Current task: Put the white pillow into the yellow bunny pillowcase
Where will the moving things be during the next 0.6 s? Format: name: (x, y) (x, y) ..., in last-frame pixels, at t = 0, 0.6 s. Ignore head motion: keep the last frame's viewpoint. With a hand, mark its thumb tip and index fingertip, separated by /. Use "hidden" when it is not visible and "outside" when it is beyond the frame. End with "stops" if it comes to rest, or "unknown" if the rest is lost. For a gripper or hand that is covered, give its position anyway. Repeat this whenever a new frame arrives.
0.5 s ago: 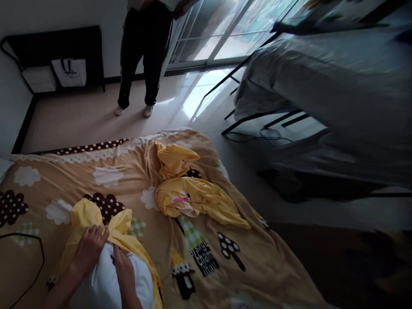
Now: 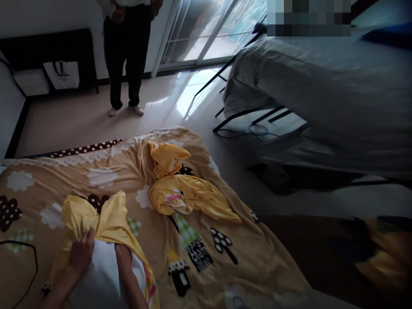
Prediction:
white pillow: (108, 275) (102, 265)
left hand: (88, 239)/(95, 231) (82, 229)/(88, 227)
right hand: (116, 243)/(110, 239) (104, 240)/(107, 228)

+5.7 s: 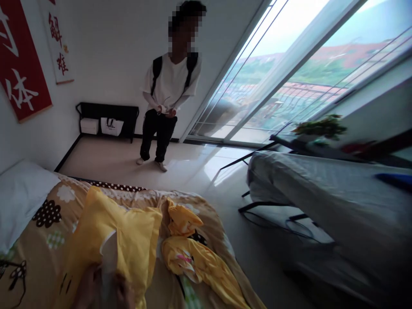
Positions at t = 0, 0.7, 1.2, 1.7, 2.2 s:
white pillow: (109, 262) (90, 290) (98, 279) (105, 256) hidden
yellow bunny pillowcase: (109, 249) (84, 265) (83, 269) (87, 271) (101, 266)
left hand: (99, 272)/(100, 279) (66, 278)/(67, 287) (81, 308)/outside outside (64, 278)/(68, 281)
right hand: (118, 281)/(119, 292) (104, 292)/outside (93, 281)/(95, 299) (94, 279)/(89, 288) (109, 241)/(114, 255)

